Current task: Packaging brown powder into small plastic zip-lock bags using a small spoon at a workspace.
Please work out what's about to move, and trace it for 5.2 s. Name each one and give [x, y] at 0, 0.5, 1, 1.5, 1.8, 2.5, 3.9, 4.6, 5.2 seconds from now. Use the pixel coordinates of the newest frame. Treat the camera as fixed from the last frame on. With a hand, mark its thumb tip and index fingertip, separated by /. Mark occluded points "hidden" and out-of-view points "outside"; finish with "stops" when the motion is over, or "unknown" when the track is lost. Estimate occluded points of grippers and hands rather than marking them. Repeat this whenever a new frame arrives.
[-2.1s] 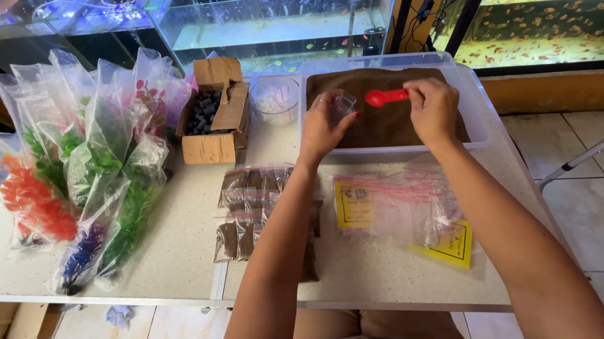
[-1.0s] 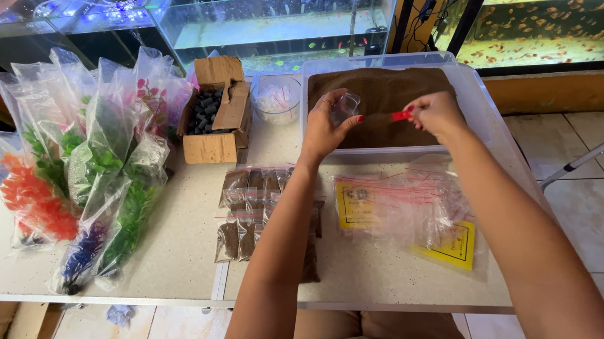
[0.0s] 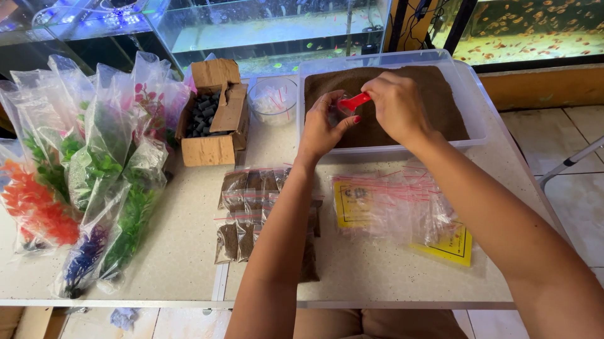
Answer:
small red plastic spoon: [359, 100] [372, 104] [362, 136] [382, 122] [395, 90] [357, 95] [383, 123] [370, 89] [356, 86]
small clear zip-lock bag: [340, 112] [331, 102] [329, 101] [331, 103] [338, 108] stops
left hand: [361, 120]/[343, 94] [349, 106]/[329, 86] [347, 104]/[324, 84] [350, 108]/[329, 86] [356, 115]/[338, 91] [356, 118]/[342, 92] [356, 114]/[336, 90] stops
right hand: [371, 86]/[363, 88] [391, 101]/[386, 98] [368, 129]/[365, 129] [395, 116]/[389, 113] [419, 84]/[409, 82] [369, 82]/[363, 81] [398, 117]/[391, 114] [392, 78]/[379, 84] [369, 75]/[362, 74]

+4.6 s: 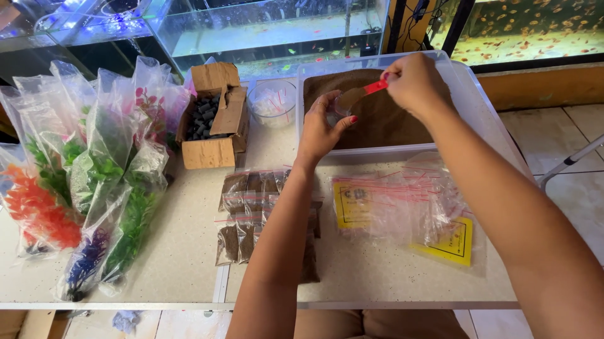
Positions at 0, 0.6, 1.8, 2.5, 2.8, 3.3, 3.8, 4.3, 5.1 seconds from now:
small red plastic spoon: [369, 89] [355, 87] [388, 98] [354, 90] [368, 84] [385, 139] [381, 139] [376, 140] [376, 140]
small clear zip-lock bag: [339, 112] [337, 108] [338, 108] [337, 109] [335, 108] [340, 107] [373, 150] [384, 181] [379, 185]
left hand: [355, 118]/[339, 92] [352, 115]/[336, 93] [356, 117]/[336, 93] [352, 115]/[337, 93] [354, 115]/[335, 93] [353, 109]/[341, 90] [399, 150]/[368, 130] [375, 170]/[372, 168] [363, 168]/[363, 172]
right hand: [391, 79]/[378, 85] [367, 76]/[361, 75] [415, 92]/[409, 87] [368, 77]/[360, 76] [392, 79]/[384, 77] [402, 137]/[398, 135] [365, 176]/[368, 145] [373, 190]/[368, 170] [398, 170]/[400, 170]

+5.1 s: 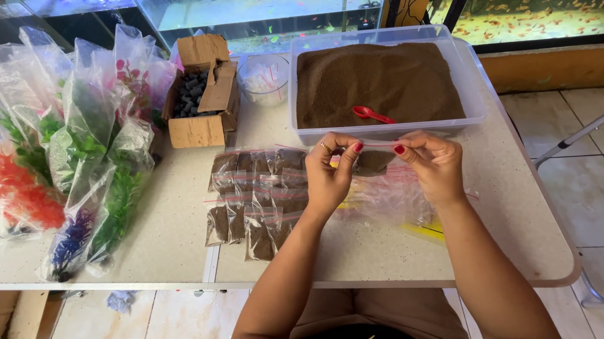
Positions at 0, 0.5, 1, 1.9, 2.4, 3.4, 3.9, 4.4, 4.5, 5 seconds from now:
small clear zip-lock bag: [375, 159] [381, 162] [376, 166] [377, 166] [377, 163] [385, 163] [339, 201] [233, 245] [232, 245] [233, 238]
left hand: [358, 142]/[358, 146] [375, 153]/[368, 143] [372, 153]/[370, 154] [376, 153]/[375, 153] [366, 151]/[367, 152] [407, 185]/[391, 171] [353, 210]/[337, 204] [245, 261]/[215, 238] [243, 260]/[211, 235] [271, 253]/[230, 221]
right hand: [394, 145]/[396, 145] [395, 148]/[394, 149] [383, 160]/[385, 151] [381, 154]/[380, 156] [387, 152]/[392, 156] [403, 141]/[407, 142] [387, 160]/[383, 158] [393, 155]/[388, 154] [394, 155]/[389, 152] [381, 176]/[379, 160]

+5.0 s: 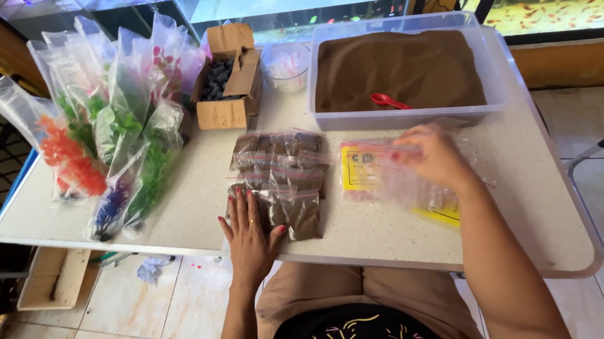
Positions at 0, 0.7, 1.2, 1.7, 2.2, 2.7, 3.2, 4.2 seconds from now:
small clear zip-lock bag: hidden [401, 179] [399, 177] [402, 143] [399, 117] [396, 114] [401, 122] [403, 116]
left hand: [284, 225]/[249, 193] [319, 194]/[318, 185] [346, 182]/[346, 174] [391, 141]/[392, 139] [395, 128]/[394, 126] [401, 136]/[397, 134] [401, 135]/[398, 136] [386, 126]/[381, 131]
right hand: [395, 159]/[394, 144] [396, 163]/[394, 154] [392, 157]/[394, 147] [401, 145]/[401, 111] [415, 124]/[419, 118] [398, 129]/[400, 128] [405, 127]/[403, 134] [418, 128]/[426, 125]

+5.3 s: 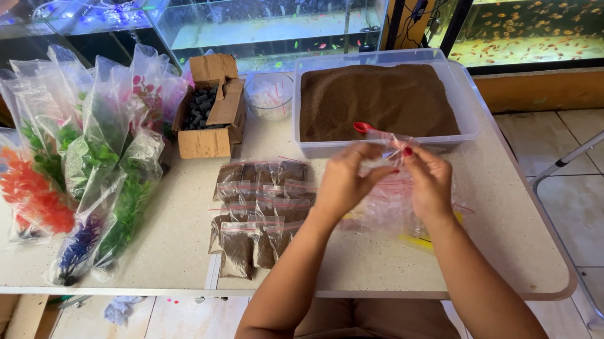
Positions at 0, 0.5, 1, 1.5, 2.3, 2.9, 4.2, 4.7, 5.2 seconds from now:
small red plastic spoon: [370, 130] [370, 130] [370, 130] [370, 130] [370, 130] [373, 131] [377, 105] [375, 98] [373, 118]
small clear zip-lock bag: [389, 153] [391, 152] [382, 142] [376, 163] [358, 135] [341, 96] [327, 101] [335, 105] [336, 103]
left hand: [395, 169]/[381, 155] [371, 146]/[369, 149] [370, 148]/[341, 111] [387, 181]/[385, 133] [376, 149]/[356, 114] [351, 104]/[336, 72] [340, 104]/[321, 82] [346, 114]/[334, 84] [345, 112]/[336, 84]
right hand: [406, 152]/[399, 141] [420, 146]/[404, 143] [401, 150]/[392, 146] [415, 159]/[377, 158] [412, 148]/[409, 141] [393, 133]/[389, 128] [398, 105]/[392, 100] [389, 98]/[383, 93] [386, 111]/[382, 107]

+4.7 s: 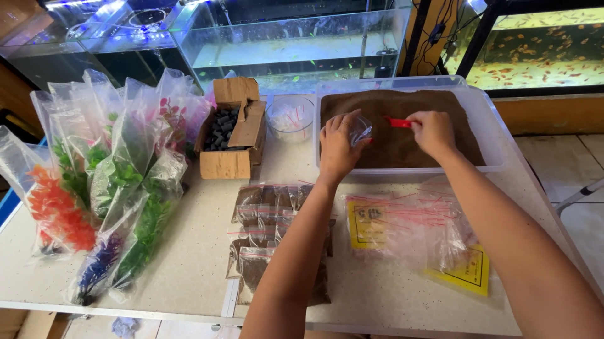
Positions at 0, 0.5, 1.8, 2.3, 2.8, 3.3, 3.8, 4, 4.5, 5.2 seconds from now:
small red plastic spoon: [398, 123] [397, 144] [401, 125] [390, 126] [409, 117] [396, 150] [403, 148] [411, 136] [402, 118] [386, 120]
small clear zip-lock bag: [359, 131] [360, 130] [369, 141] [367, 136] [362, 128] [361, 127] [364, 131] stops
left hand: [370, 140]/[359, 110] [370, 139]/[361, 110] [382, 150]/[376, 121] [382, 149]/[374, 119] [377, 134]/[361, 111] [374, 134]/[359, 106] [377, 140]/[366, 110] stops
right hand: [412, 123]/[406, 119] [409, 137]/[405, 133] [421, 117]/[414, 114] [406, 116]/[399, 115] [430, 114]/[424, 113] [406, 144]/[401, 142] [414, 140]/[410, 135] [431, 126]/[427, 122] [421, 109]/[413, 110] [406, 109]/[399, 109]

